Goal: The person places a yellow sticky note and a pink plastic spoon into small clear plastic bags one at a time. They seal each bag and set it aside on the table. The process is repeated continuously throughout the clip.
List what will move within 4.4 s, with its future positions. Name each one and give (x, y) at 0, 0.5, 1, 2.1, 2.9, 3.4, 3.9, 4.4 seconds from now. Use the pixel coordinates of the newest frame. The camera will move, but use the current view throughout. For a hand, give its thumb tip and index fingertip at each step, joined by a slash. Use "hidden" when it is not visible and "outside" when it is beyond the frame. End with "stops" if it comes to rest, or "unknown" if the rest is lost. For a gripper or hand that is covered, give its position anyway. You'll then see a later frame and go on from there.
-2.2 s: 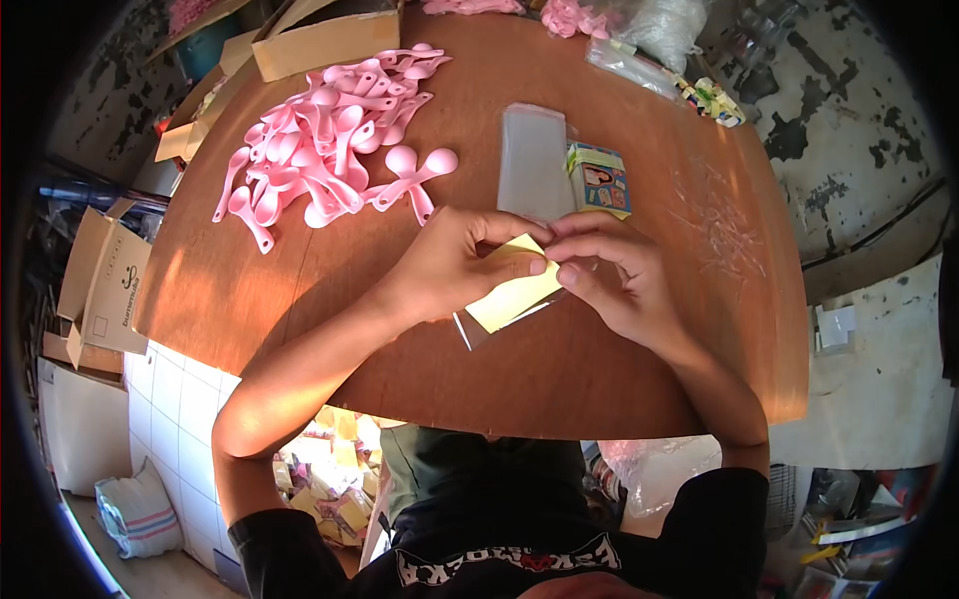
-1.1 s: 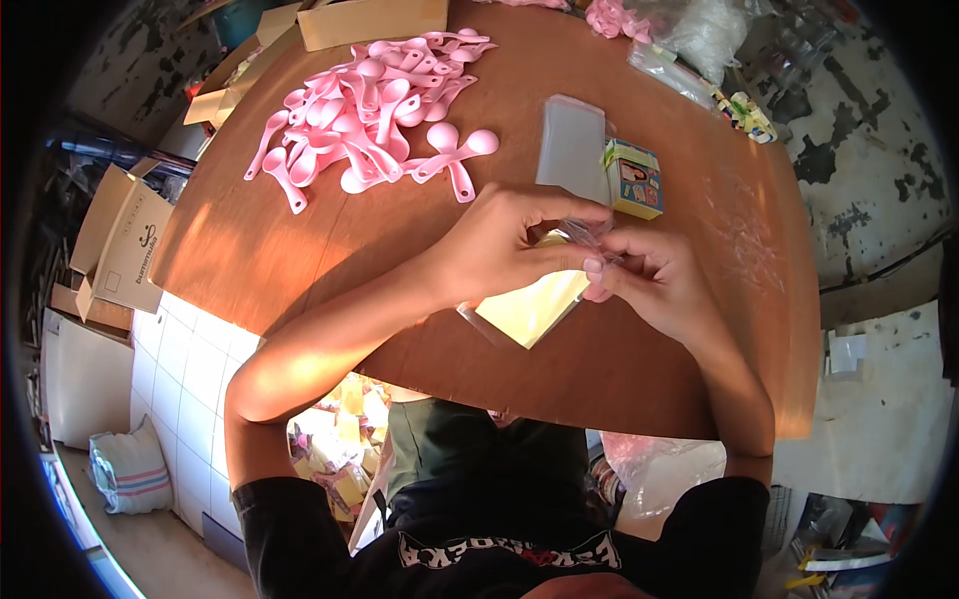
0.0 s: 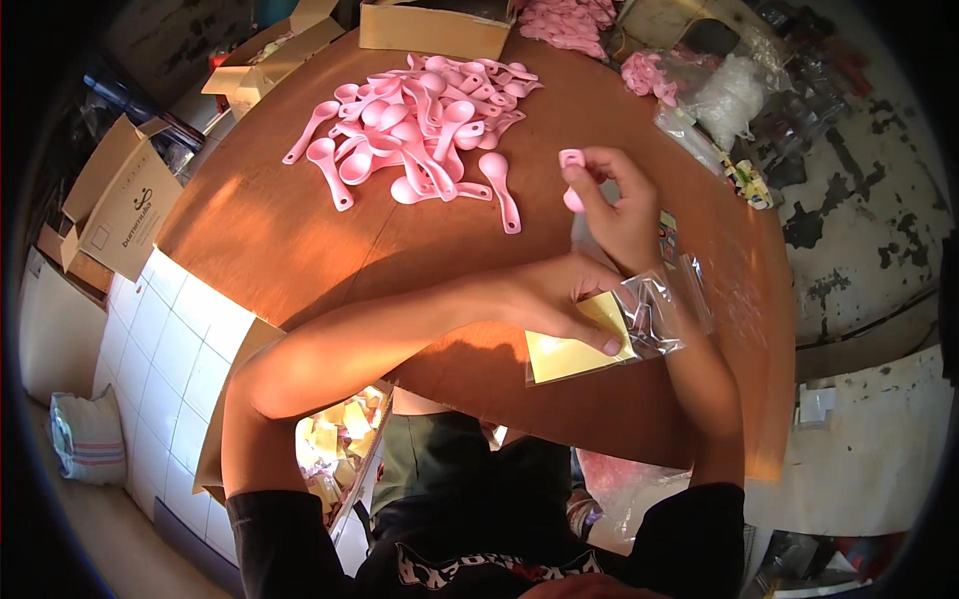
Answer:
pink plastic spoon: (572, 180) (695, 300) (658, 302) (665, 306) (579, 305) (576, 315) stops
yellow paper card: (577, 340) (567, 306) (565, 322) (608, 333) (580, 361) (555, 386) (564, 380) (565, 374)
small clear plastic bag: (614, 326) (579, 297) (579, 314) (642, 319) (594, 335) (571, 368) (586, 349) (587, 342)
left hand: (614, 355)/(634, 330) (602, 304)/(607, 277) (587, 330)/(603, 296) (617, 350)/(635, 271) (615, 269)/(626, 252) (606, 320)/(624, 305) (605, 310)/(625, 280) (608, 303)/(621, 272)
right hand: (568, 175)/(575, 168) (726, 280)/(721, 268) (708, 285)/(702, 279) (708, 298)/(698, 286) (647, 269)/(637, 257) (634, 301)/(643, 301) (724, 242)/(714, 238) (743, 270)/(743, 258)

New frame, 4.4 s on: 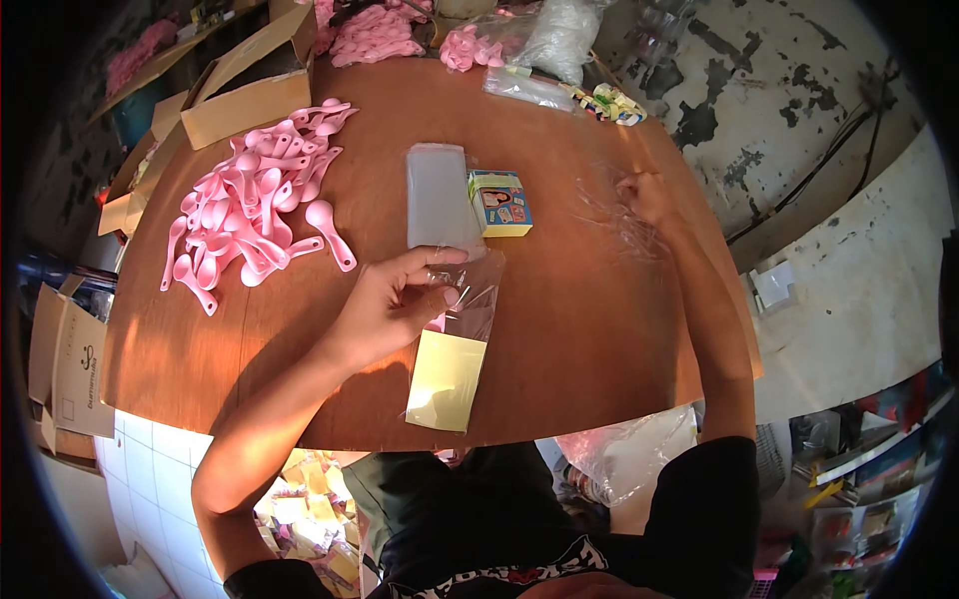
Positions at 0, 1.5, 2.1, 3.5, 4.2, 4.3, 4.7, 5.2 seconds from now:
pink plastic spoon: (437, 322) (430, 278) (425, 319) (433, 297) (435, 276) (438, 275) hidden hidden
yellow paper card: (445, 380) (454, 347) (458, 342) (459, 347) (456, 335) (457, 334) (423, 484) hidden
small clear plastic bag: (454, 341) (462, 308) (460, 322) (460, 336) (458, 324) (459, 323) (436, 477) hidden
left hand: (455, 296)/(462, 260) (455, 292)/(473, 255) (446, 276)/(461, 263) (420, 280)/(443, 288) (441, 291)/(455, 262) (450, 306)/(460, 252) (408, 500)/(455, 440) (353, 550)/(348, 495)
right hand: (632, 191)/(628, 179) (479, 211)/(469, 215) (499, 284)/(488, 271) (513, 302)/(495, 297) (487, 319)/(490, 279) (486, 317)/(490, 280) (502, 317)/(502, 277) (465, 299)/(461, 263)

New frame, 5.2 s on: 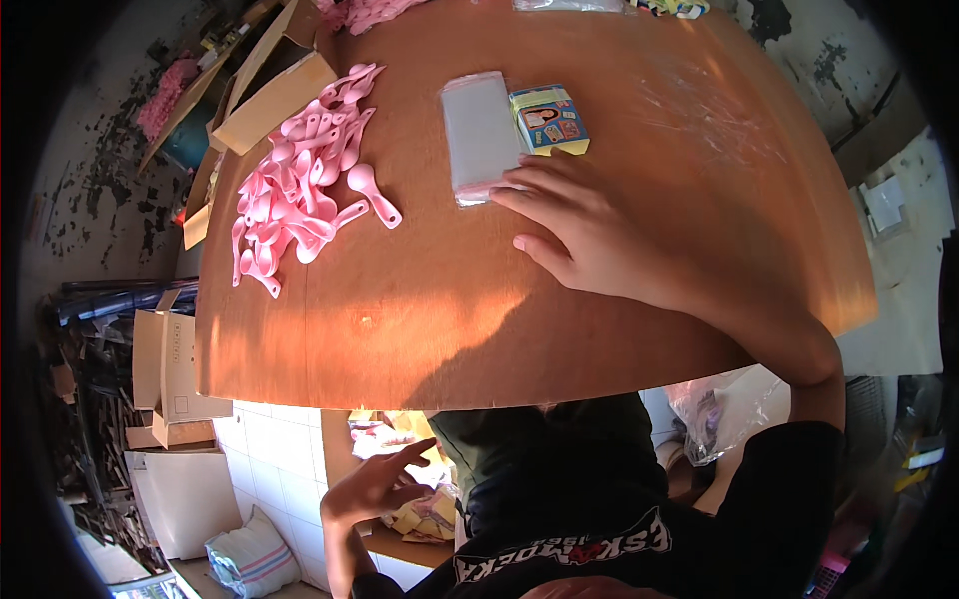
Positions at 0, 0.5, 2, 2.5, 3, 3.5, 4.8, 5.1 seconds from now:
yellow paper card: hidden hidden (542, 127) (539, 130) (502, 194) (480, 214) (476, 242) (466, 255)
small clear plastic bag: hidden (470, 141) (446, 156) (487, 197) (482, 230) (484, 217) (484, 234) (481, 244)
left hand: (429, 501)/(431, 446) (466, 209)/(471, 179) (433, 176)/(430, 148) (467, 211)/(469, 172) (485, 221)/(495, 183) (482, 221)/(480, 174) (479, 222)/(492, 195) (481, 228)/(495, 206)
right hand: (518, 238)/(504, 200) (503, 231)/(498, 177) (564, 153)/(559, 137) (589, 126)/(576, 105) (548, 166)/(542, 151) (524, 197)/(507, 182) (529, 202)/(515, 189) (524, 227)/(508, 210)

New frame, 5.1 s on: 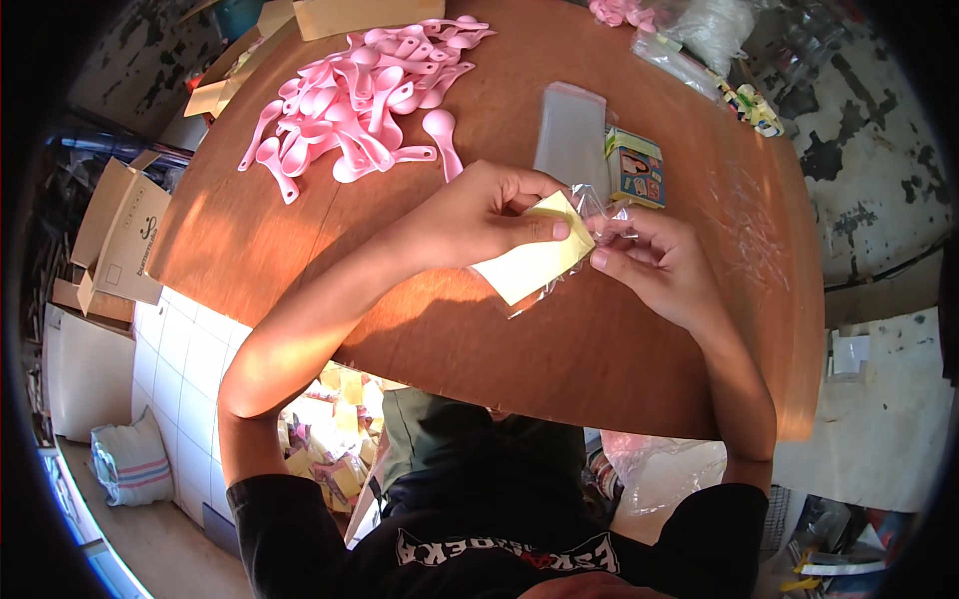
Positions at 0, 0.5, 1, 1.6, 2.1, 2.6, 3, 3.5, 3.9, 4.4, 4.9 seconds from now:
pink plastic spoon: (447, 144) (447, 144) (447, 144) (510, 131) (717, 166) (652, 195) (665, 199) (632, 213) (627, 215) (632, 223) (618, 165)
yellow paper card: (532, 252) (516, 275) (518, 312) (517, 302) (521, 261) (525, 274) (521, 271) (519, 279) (518, 283) (548, 268) (609, 202)
small clear plastic bag: (551, 249) (537, 265) (569, 303) (573, 284) (550, 243) (558, 256) (559, 253) (555, 260) (553, 262) (594, 242) (628, 179)
left hand: (568, 236)/(577, 220) (574, 260)/(597, 214) (573, 323)/(613, 294) (568, 307)/(602, 275) (569, 245)/(582, 214) (575, 261)/(594, 217) (574, 259)/(593, 199) (575, 267)/(600, 197) (578, 267)/(597, 197) (581, 274)/(595, 170) (544, 167)/(550, 109)
right hand: (599, 252)/(589, 230) (594, 260)/(581, 246) (559, 182)/(555, 163) (541, 167)/(553, 161) (781, 159)/(763, 142) (703, 170)/(691, 156) (717, 168)/(701, 158) (677, 182)/(674, 173) (668, 186)/(654, 173) (685, 195)/(668, 182) (715, 153)/(700, 124)

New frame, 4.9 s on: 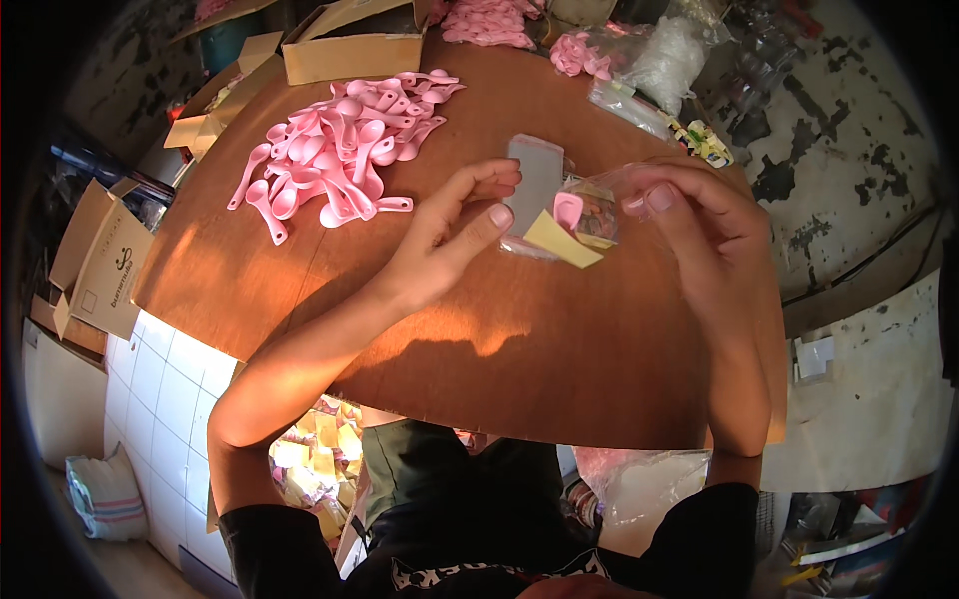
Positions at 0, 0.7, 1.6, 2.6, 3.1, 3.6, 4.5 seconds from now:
pink plastic spoon: (566, 211) (504, 307) (498, 309) (501, 307) stops
yellow paper card: (562, 241) (478, 357) (468, 356) (480, 360) (478, 360) (482, 357) (486, 356)
small clear plastic bag: (577, 222) (505, 328) (510, 319) (508, 323) (510, 324) (515, 321) (521, 319)
left hand: (508, 215)/(512, 163) (533, 283)/(554, 252) (530, 286)/(552, 246) (524, 290)/(544, 246) (525, 285)/(542, 244) (532, 286)/(550, 242) (535, 281)/(553, 236)
right hand: (647, 193)/(636, 170) (560, 248)/(564, 230) (652, 189)/(638, 191) (640, 215)/(627, 217) (702, 250)/(703, 244) (753, 202)/(729, 210) (742, 245)/(743, 264)

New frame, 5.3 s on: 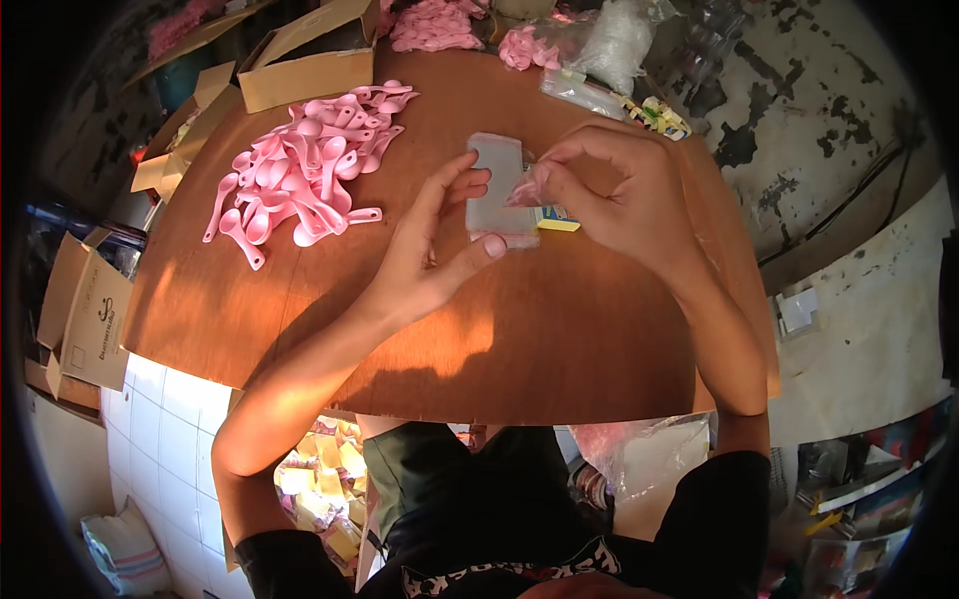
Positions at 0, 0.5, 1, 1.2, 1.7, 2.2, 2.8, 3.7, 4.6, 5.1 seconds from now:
pink plastic spoon: (526, 192) (516, 216) (517, 269) (520, 267) (515, 258) (513, 264) (510, 262) (519, 260) (481, 167) hidden
yellow paper card: (496, 294) (510, 260) (527, 308) (525, 314) (515, 309) (518, 309) (509, 308) (520, 310) (479, 233) hidden
small clear plastic bag: (530, 187) (531, 225) (529, 283) (528, 281) (520, 287) (524, 295) (517, 295) (523, 294) (486, 210) hidden
left hand: (497, 239)/(470, 151) (515, 259)/(519, 246) (515, 273)/(523, 255) (509, 259)/(518, 250) (500, 243)/(514, 233) (495, 252)/(515, 242) (480, 250)/(506, 250) (500, 281)/(508, 250) (496, 229)/(498, 187) (314, 461)/(292, 446)
right hand: (551, 169)/(552, 163) (581, 175)/(561, 169) (561, 257)/(549, 246) (560, 254)/(551, 243) (558, 252)/(551, 237) (562, 265)/(555, 258) (563, 266)/(552, 267) (548, 290)/(553, 260) (523, 212)/(526, 156) (550, 264)/(546, 226)

